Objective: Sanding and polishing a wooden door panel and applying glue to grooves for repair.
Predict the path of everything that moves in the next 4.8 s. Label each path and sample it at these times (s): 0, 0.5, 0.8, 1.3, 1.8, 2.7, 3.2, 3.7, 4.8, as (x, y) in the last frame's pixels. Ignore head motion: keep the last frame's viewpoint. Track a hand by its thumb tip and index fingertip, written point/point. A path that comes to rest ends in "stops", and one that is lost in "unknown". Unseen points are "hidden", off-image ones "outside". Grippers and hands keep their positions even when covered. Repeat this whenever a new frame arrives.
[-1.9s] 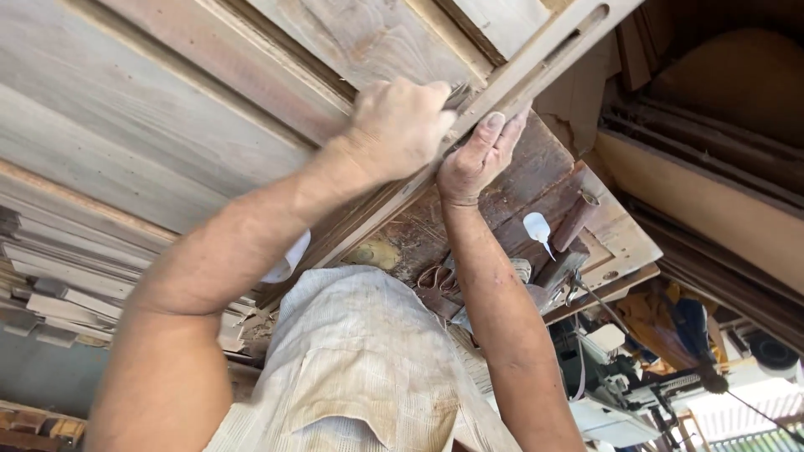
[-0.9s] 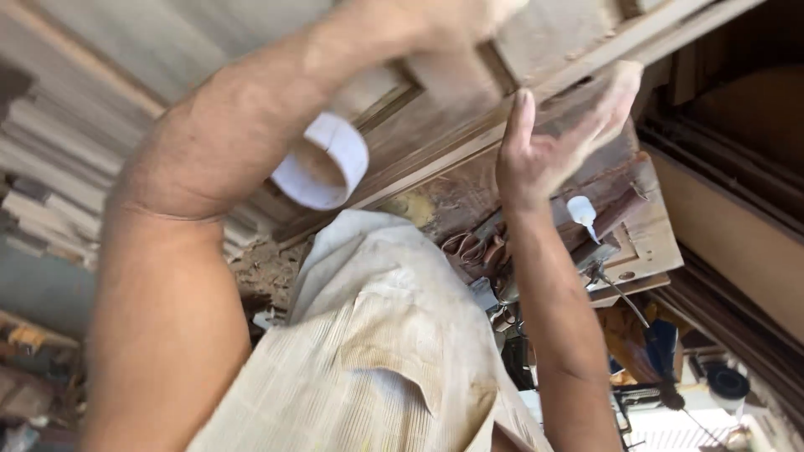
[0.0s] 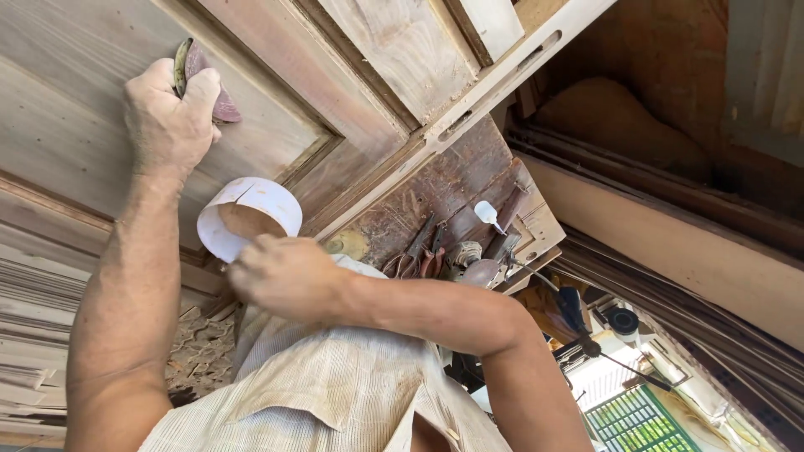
curved metal scraper with folded sandpaper: (201, 78) (356, 55) hidden hidden hidden (474, 66) hidden hidden (427, 112)
left hand: (206, 73)/(204, 96) (359, 66)/(352, 89) (496, 37)/(483, 49) (497, 41)/(483, 42) (473, 13)/(469, 17) (465, 67)/(449, 83) (455, 71)/(453, 72) (417, 114)/(412, 120) (389, 119)/(393, 133)
right hand: (251, 286)/(247, 272) (512, 61)/(511, 46) (523, 72)/(517, 57) (537, 58)/(502, 62) (517, 38)/(503, 44) (541, 61)/(515, 52) (532, 66)/(536, 45) (544, 62)/(534, 42) (547, 52)/(547, 24)

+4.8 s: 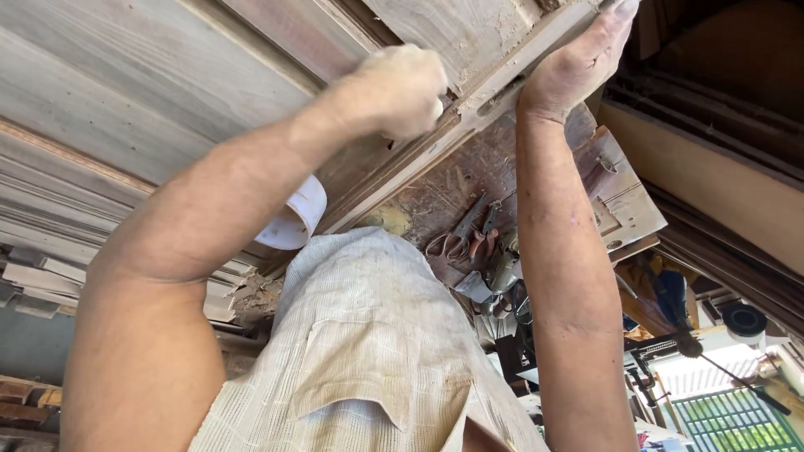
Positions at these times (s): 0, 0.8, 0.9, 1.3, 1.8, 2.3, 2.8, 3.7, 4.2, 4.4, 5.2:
curved metal scraper with folded sandpaper: (446, 98) (460, 75) (461, 72) (469, 60) (448, 71) (385, 46) (331, 94) (237, 93) hidden hidden hidden
small white glue bottle: (529, 195) (529, 195) (529, 195) (529, 195) (529, 195) (529, 195) (529, 195) (529, 195) (529, 195) (529, 195) (546, 188)
left hand: (401, 105)/(405, 122) (487, 45)/(482, 51) (458, 68)/(452, 74) (499, 21)/(496, 48) (486, 11)/(479, 31) (428, 1)/(422, 56) (382, 46)/(387, 64) (319, 85)/(310, 120) (452, 61)/(438, 62) (474, 47)/(466, 46) (494, 49)/(474, 47)
right hand: (616, 17)/outside (595, 23)/outside (602, 15)/outside (602, 15)/outside (592, 23)/(566, 7) (535, 46)/(513, 10) (436, 117)/(426, 90) (482, 28)/(503, 60) (405, 227)/(412, 193) (434, 238)/(447, 211) (559, 180)/(560, 190)

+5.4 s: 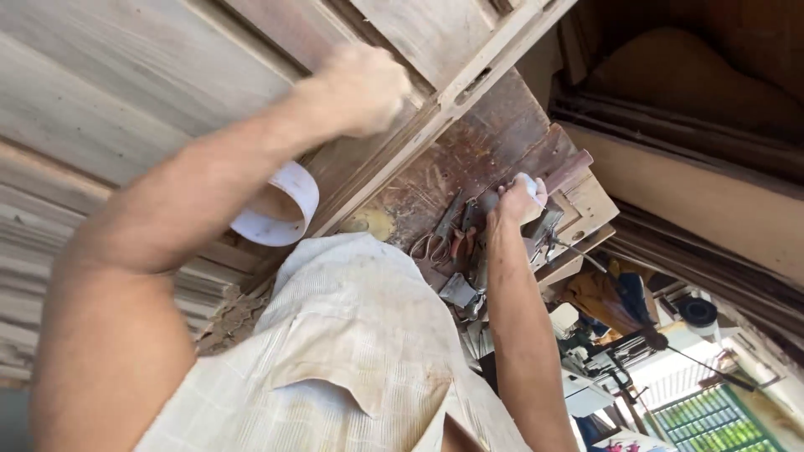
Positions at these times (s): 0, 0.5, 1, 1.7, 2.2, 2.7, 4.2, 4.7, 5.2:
small white glue bottle: (529, 187) (447, 142) (428, 78) (413, 99) (393, 116) (394, 114) outside outside outside
left hand: (383, 86)/(373, 89) (435, 161)/(423, 157) (430, 94)/(423, 84) (407, 108)/(396, 109) (388, 126)/(380, 124) (388, 126)/(379, 124) (476, 41)/(468, 36) (480, 42)/(465, 43) (482, 51)/(457, 63)
right hand: (526, 179)/(541, 178) (427, 148)/(446, 127) (443, 180)/(448, 163) (435, 187)/(439, 174) (436, 183)/(438, 172) (436, 184)/(439, 173) (507, 107)/(547, 82) stops

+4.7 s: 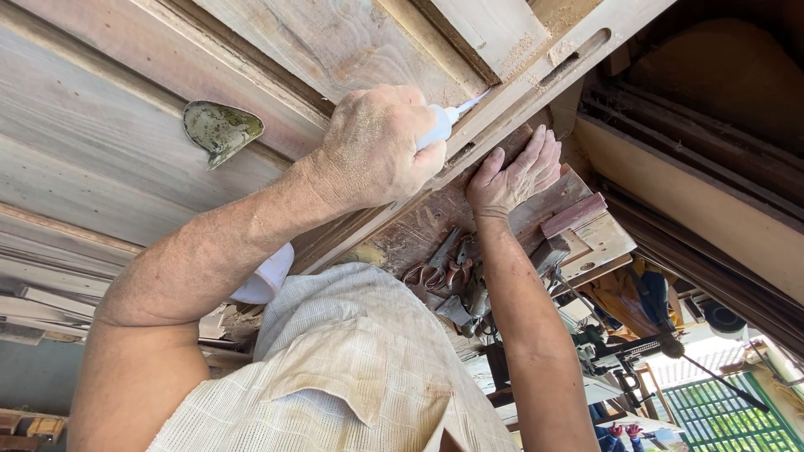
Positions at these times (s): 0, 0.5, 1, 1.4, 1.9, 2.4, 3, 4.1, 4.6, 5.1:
small white glue bottle: (433, 126) (429, 136) (429, 136) (437, 121) (462, 49) (346, 113) (278, 116) (345, 135) (400, 337) hidden
left hand: (434, 137)/(417, 136) (435, 149)/(409, 157) (428, 147)/(409, 154) (438, 135)/(421, 136) (468, 77)/(474, 64) (362, 129)/(370, 117) (298, 139)/(304, 110) (348, 139)/(331, 167) (401, 349)/(385, 335) outside
right hand: (496, 151)/(542, 127) (495, 150)/(539, 127) (497, 153)/(542, 129) (497, 153)/(542, 128) (513, 141)/(539, 128) (502, 84)/(483, 76) (472, 71)/(471, 56) (467, 171)/(514, 140) (436, 319)/(432, 281) (393, 427)/(389, 417)

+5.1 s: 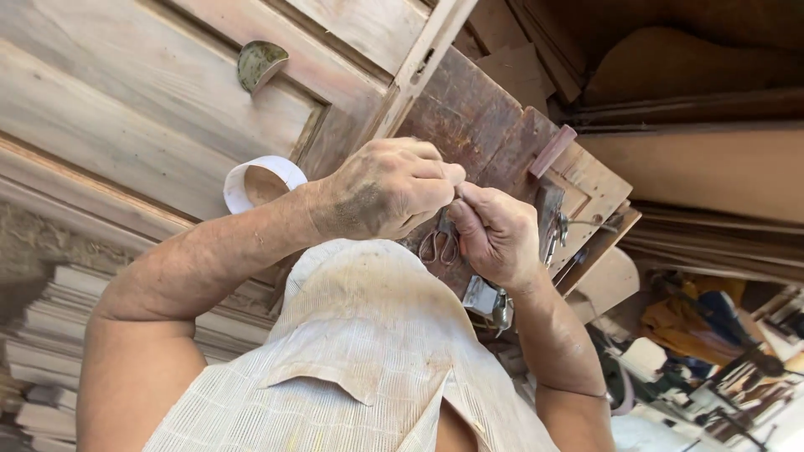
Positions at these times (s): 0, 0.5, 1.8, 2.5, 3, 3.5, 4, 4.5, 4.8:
curved metal scraper with folded sandpaper: (260, 64) (260, 64) (339, 8) outside outside outside (283, 8) stops
small white glue bottle: hidden hidden (472, 97) (464, 85) (464, 85) (460, 82) (447, 19) outside outside
left hand: (453, 190)/(440, 198) (423, 247)/(394, 260) (361, 12)/outside outside outside outside (379, 36)/(360, 14) outside outside
right hand: (452, 201)/(446, 189) (452, 256)/(447, 240) (460, 109)/(484, 84) (501, 122)/(516, 104) (486, 141)/(507, 128) (456, 127)/(483, 101) (449, 76)/(469, 53) outside outside

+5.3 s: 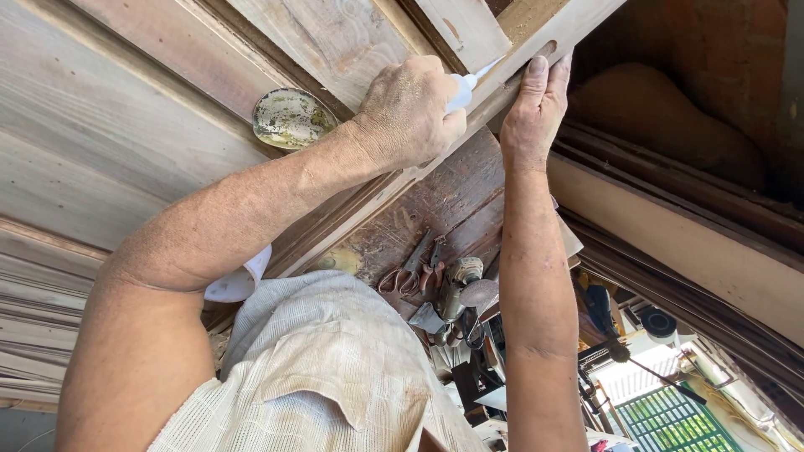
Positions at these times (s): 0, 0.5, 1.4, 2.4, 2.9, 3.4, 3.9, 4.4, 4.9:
small white glue bottle: (459, 92) (465, 87) (466, 82) (454, 97) (461, 92) (442, 113) (451, 116) (448, 114) (437, 125)
left hand: (449, 105)/(440, 102) (459, 99)/(444, 104) (458, 92)/(446, 99) (444, 110)/(426, 115) (448, 105)/(433, 114) (431, 124)/(414, 127) (445, 132)/(426, 133) (442, 127)/(424, 136) (431, 139)/(416, 147)
right hand: (538, 64)/(559, 40) (538, 62)/(557, 37) (541, 61)/(557, 38) (553, 54)/(570, 30) stops

